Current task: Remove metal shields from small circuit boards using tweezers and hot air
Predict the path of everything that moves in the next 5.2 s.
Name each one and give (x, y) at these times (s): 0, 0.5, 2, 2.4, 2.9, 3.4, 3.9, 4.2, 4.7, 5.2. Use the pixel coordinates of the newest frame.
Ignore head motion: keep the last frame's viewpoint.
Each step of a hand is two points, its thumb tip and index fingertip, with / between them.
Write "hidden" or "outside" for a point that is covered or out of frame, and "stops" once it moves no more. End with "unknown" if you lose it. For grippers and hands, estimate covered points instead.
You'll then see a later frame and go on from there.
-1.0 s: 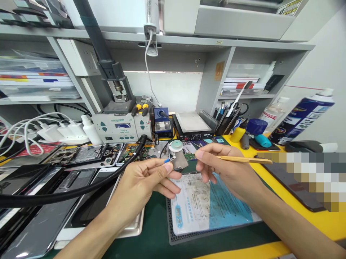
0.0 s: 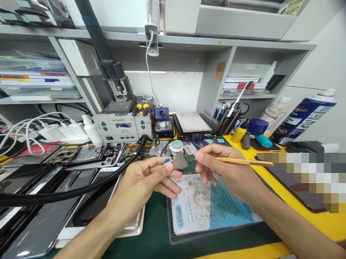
small green circuit board with metal shield and blue connector: (180, 160) (178, 166) (191, 198) (193, 194) (191, 193) stops
gold-handled precision knife: (239, 161) (240, 176) (228, 154) (230, 151) (216, 150) (204, 158) stops
left hand: (176, 162)/(178, 166) (170, 161)/(175, 154) (179, 190)/(195, 179) (182, 197)/(190, 184) (181, 196)/(184, 190) (181, 198)/(185, 191) (181, 198)/(185, 194) stops
right hand: (194, 157)/(196, 161) (198, 167)/(193, 165) (198, 153)/(197, 154) (200, 150)/(199, 150) (203, 168)/(201, 171) (192, 179)/(198, 184) (190, 179)/(197, 185) (190, 180)/(198, 185) (192, 179)/(200, 184) (192, 180)/(201, 183)

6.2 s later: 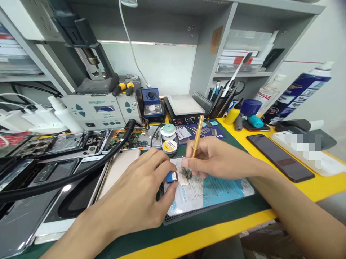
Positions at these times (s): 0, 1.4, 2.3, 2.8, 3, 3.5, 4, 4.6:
gold-handled precision knife: (197, 141) (199, 132) (197, 135) (193, 140) stops
right hand: (185, 168)/(193, 169) (183, 144)/(192, 149) (182, 154)/(190, 159) (182, 158)/(193, 166) stops

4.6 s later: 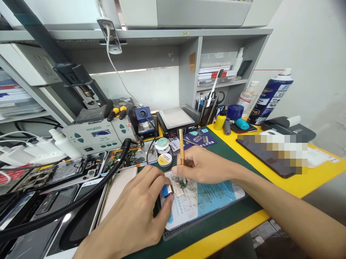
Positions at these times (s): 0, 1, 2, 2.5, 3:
right hand: (173, 171)/(185, 176) (174, 176)/(180, 178) (176, 173)/(186, 177) (182, 178)/(185, 177) (183, 185)/(184, 180)

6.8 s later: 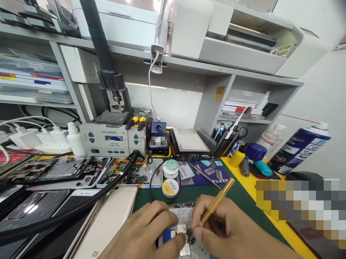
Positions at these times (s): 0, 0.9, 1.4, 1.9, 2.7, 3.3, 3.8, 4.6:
small green circuit board with metal shield and blue connector: hidden (182, 236) (181, 236) (184, 239) (185, 239) (184, 240) (186, 244) (186, 244)
gold-handled precision knife: (215, 204) (218, 204) (218, 204) (219, 196) (221, 186) (220, 184) (215, 186) (215, 187)
right hand: (195, 239)/(198, 234) (197, 234)/(199, 235) (199, 236)/(201, 233) (200, 229)/(205, 226) (195, 206)/(204, 210) (195, 204)/(202, 208) (200, 205)/(202, 207) (202, 208)/(203, 209)

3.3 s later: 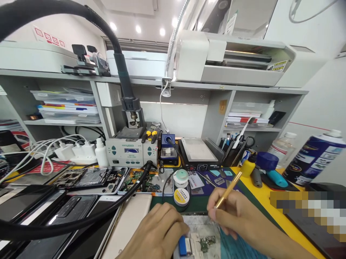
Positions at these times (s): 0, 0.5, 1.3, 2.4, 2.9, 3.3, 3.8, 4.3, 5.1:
left hand: (185, 246)/(189, 237) (160, 181)/(160, 182) (166, 179)/(161, 177) (151, 186)/(148, 186) (149, 195)/(148, 191) (148, 181)/(142, 179) (131, 184)/(129, 179) (133, 177)/(127, 175) (159, 189)/(154, 184)
right hand: (205, 210)/(212, 215) (209, 212)/(212, 214) (211, 215)/(212, 215) (210, 213)/(211, 215) (209, 213)/(210, 214) (207, 210)/(209, 213) (205, 210)/(207, 211) (203, 209)/(207, 212) (207, 209)/(209, 214)

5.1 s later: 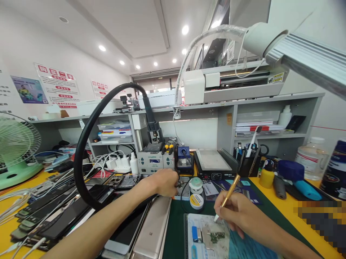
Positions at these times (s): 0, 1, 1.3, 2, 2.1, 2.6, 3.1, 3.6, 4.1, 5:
small dark circuit board piece: hidden hidden hidden hidden hidden hidden (159, 169) (158, 164) (155, 159) (152, 143)
left hand: (177, 192)/(173, 188) (158, 189)/(157, 187) (159, 190)/(157, 187) (155, 186)/(150, 184) (154, 184)/(149, 183) (155, 178)/(149, 178) (160, 168)/(156, 172) (157, 161)/(155, 166) (153, 154)/(151, 160) (148, 142)/(147, 148)

